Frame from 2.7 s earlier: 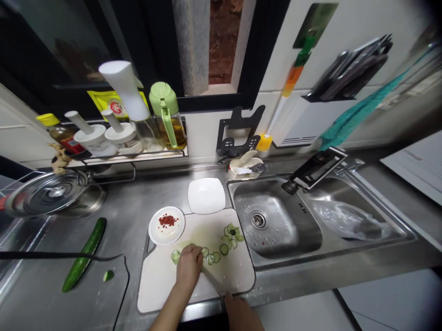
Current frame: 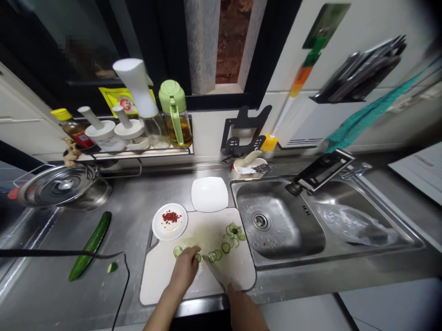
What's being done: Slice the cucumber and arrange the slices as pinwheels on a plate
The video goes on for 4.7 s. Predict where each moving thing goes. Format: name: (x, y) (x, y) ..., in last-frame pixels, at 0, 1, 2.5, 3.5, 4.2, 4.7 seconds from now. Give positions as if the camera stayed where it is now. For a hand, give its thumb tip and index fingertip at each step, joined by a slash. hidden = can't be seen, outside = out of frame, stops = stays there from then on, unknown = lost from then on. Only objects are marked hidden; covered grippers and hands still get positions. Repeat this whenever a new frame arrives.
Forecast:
cucumber slice: (198, 257) (198, 256) (180, 251) stops
cucumber slice: (211, 257) (211, 257) (211, 257) (212, 257) (205, 257) (200, 261)
left hand: (193, 259)/(201, 250) (191, 254)/(194, 259) (177, 249)/(179, 252) (206, 258)/(213, 253) (202, 253)/(206, 254) (196, 260)/(202, 261)
right hand: (236, 308)/(226, 294) (236, 304)/(225, 289) (241, 311)/(227, 291) (244, 315)/(228, 296) (243, 312)/(228, 294) (248, 309)/(233, 297)

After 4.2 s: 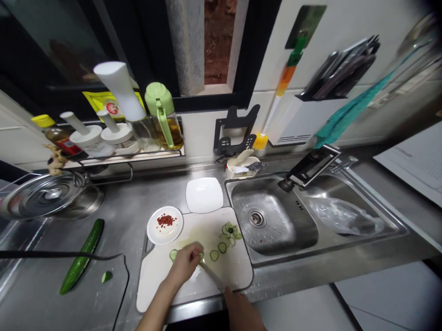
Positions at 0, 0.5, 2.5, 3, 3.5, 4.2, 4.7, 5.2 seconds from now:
kitchen knife: (215, 279) (219, 274) (216, 277) hidden hidden (219, 283) (216, 278) (214, 270)
cucumber slice: (201, 258) (197, 262) (197, 260) (174, 256) stops
cucumber slice: (214, 255) (214, 255) (214, 255) (214, 255) (214, 255) (216, 256) (201, 251) (197, 255)
left hand: (198, 254)/(202, 255) (193, 262)/(198, 262) (189, 258)/(192, 253) (168, 253)/(168, 251) (181, 251)/(181, 253) (209, 256)/(213, 254) (196, 253)/(200, 251) (191, 255)/(194, 260)

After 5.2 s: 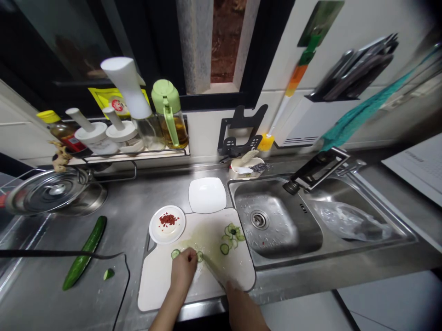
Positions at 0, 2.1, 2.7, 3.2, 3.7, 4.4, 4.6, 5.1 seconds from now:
kitchen knife: (215, 271) (219, 278) (218, 277) (224, 283) (223, 281) (221, 278) (218, 273) (214, 269)
cucumber slice: (200, 256) (177, 254) stops
cucumber slice: (224, 248) (224, 248) (224, 248) (225, 249) (224, 249) (201, 255) stops
left hand: (193, 255)/(196, 260) (172, 252)/(173, 255) (182, 249)/(183, 249) (221, 252)/(222, 248) (219, 250)/(223, 250) (194, 255)/(197, 258) stops
right hand: (237, 305)/(225, 289) (246, 311)/(229, 291) (246, 312)/(229, 291) (245, 313)/(232, 297) (245, 308)/(230, 296) (248, 312)/(233, 299) (243, 303)/(229, 286) (230, 302)/(222, 280)

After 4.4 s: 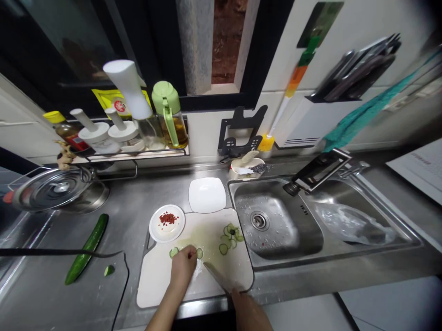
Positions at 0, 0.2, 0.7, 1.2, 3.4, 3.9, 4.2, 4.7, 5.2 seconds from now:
kitchen knife: (219, 278) (216, 272) (212, 268) (213, 270) (215, 274) (216, 273) (217, 275) (219, 279) (221, 282)
cucumber slice: (200, 254) (199, 253) (199, 253) (199, 253) (199, 253) (176, 253) stops
left hand: (193, 254)/(196, 257) (192, 253)/(196, 256) (191, 251)/(196, 255) (192, 252)/(195, 256) (193, 252)/(196, 257) (170, 251)/(172, 252) (168, 253)/(168, 251) (213, 248)/(216, 245) (219, 248)/(223, 248)
right hand: (245, 312)/(231, 298) (240, 303)/(226, 285) (228, 301)/(220, 279) (232, 302)/(223, 281) (238, 313)/(224, 288) (239, 310)/(226, 284) unknown

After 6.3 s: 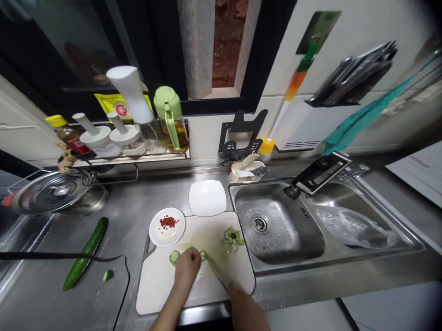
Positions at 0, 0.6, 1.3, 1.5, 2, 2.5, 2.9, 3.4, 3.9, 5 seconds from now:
kitchen knife: (219, 273) (216, 270) (215, 272) (217, 278) (218, 282) (218, 281) (221, 275) (239, 244) (237, 244) (237, 233)
cucumber slice: (203, 256) (203, 256) (203, 254) (204, 255) (183, 252) (175, 256) stops
left hand: (195, 255)/(199, 259) (195, 254)/(199, 259) (196, 253)/(199, 258) (196, 253)/(200, 258) (180, 250)/(182, 256) (169, 255)/(170, 258) (165, 259)/(166, 257) (166, 265)/(167, 260) (166, 264)/(168, 260) (195, 205)/(192, 205)
right hand: (225, 304)/(228, 292) (233, 299)/(224, 283) (239, 298)/(227, 286) (244, 306)/(230, 288) (249, 313)/(231, 287) (248, 315)/(231, 290) (240, 310)/(229, 281) (245, 278)/(240, 254) (245, 275)/(238, 255) (227, 199)/(227, 200)

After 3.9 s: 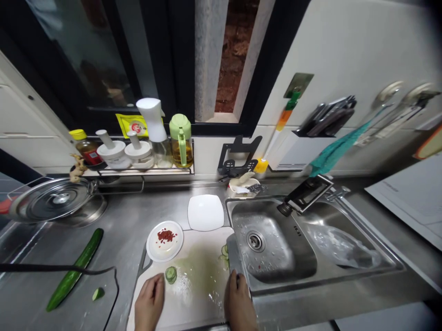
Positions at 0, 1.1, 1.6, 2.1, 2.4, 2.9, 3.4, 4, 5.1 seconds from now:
kitchen knife: (235, 257) (236, 246) stops
white square plate: (206, 212) (208, 211) (208, 247) (205, 269) (205, 267) (203, 266) stops
cucumber slice: (171, 274) (171, 274) (171, 274) (171, 274) (171, 274) (171, 274) (176, 269) (194, 269) (201, 246)
left hand: (162, 281)/(163, 277) (193, 219)/(190, 219) (187, 260)/(185, 256) (181, 286)/(177, 280) (181, 285)/(178, 279) (169, 273)/(165, 269) (176, 266)/(174, 272) (187, 256)/(187, 267) (197, 240)/(200, 242)
right hand: (241, 293)/(234, 272) (224, 214)/(223, 215) (232, 254)/(228, 245) (231, 277)/(226, 265) (232, 277)/(228, 265) (223, 281)/(220, 266) (201, 282)/(194, 272) (197, 265)/(193, 268) (208, 245)/(204, 249)

